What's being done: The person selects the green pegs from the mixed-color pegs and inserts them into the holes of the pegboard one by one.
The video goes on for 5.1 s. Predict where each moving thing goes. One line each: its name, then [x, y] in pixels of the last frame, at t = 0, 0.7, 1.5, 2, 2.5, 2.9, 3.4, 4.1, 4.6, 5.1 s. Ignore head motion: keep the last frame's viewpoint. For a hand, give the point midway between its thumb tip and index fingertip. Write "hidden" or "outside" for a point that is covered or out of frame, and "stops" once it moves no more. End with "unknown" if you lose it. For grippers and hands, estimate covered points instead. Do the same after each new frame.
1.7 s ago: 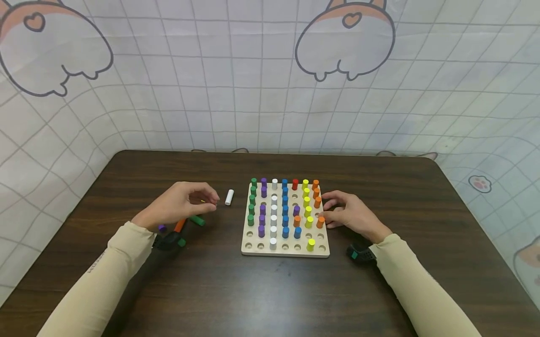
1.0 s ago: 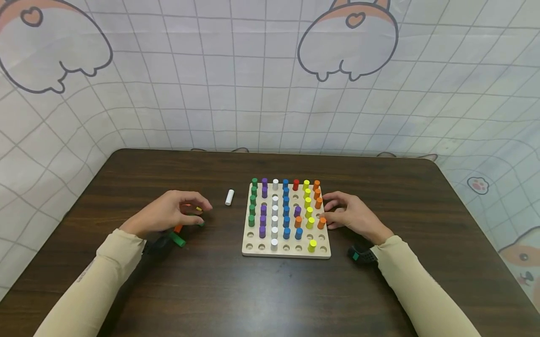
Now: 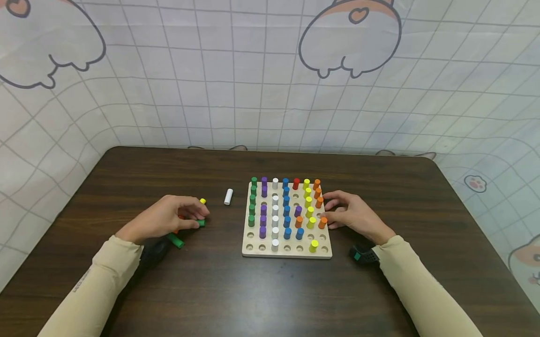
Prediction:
green peg: [200, 223] [204, 226] [206, 226] [209, 224] [214, 221] [218, 217] [225, 214] [238, 214] [242, 219] [246, 222]
left hand: [206, 219] [209, 224] [210, 227] [212, 226] [217, 222] [221, 217] [227, 215] [239, 217] [243, 221] [246, 224]

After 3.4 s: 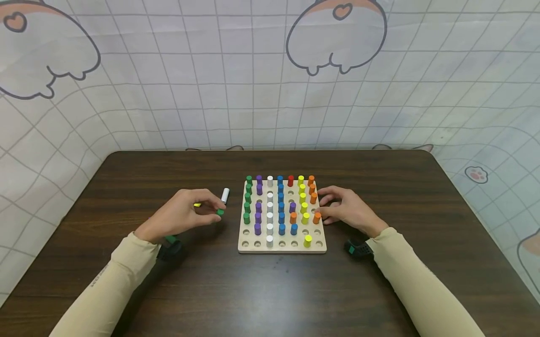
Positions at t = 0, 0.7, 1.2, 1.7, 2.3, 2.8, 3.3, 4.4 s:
green peg: [220, 213] [232, 212] [236, 216] [240, 220] [244, 224] [245, 227] stops
left hand: [222, 213] [234, 215] [238, 219] [241, 222] [245, 225] [247, 226] [248, 226] [242, 227]

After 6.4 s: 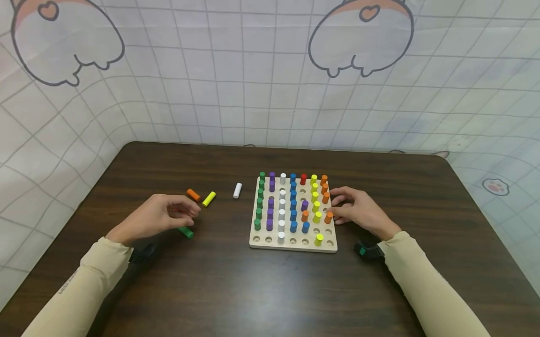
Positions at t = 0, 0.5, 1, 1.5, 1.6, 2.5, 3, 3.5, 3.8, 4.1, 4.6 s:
green peg: [186, 231] [186, 231] [187, 234] [189, 237] [190, 237] [198, 240] [203, 239] [219, 231] [230, 226] [239, 224] [248, 226]
left hand: [198, 217] [193, 221] [191, 225] [193, 230] [193, 230] [203, 238] [208, 238] [222, 231] [232, 227] [240, 226] [249, 226]

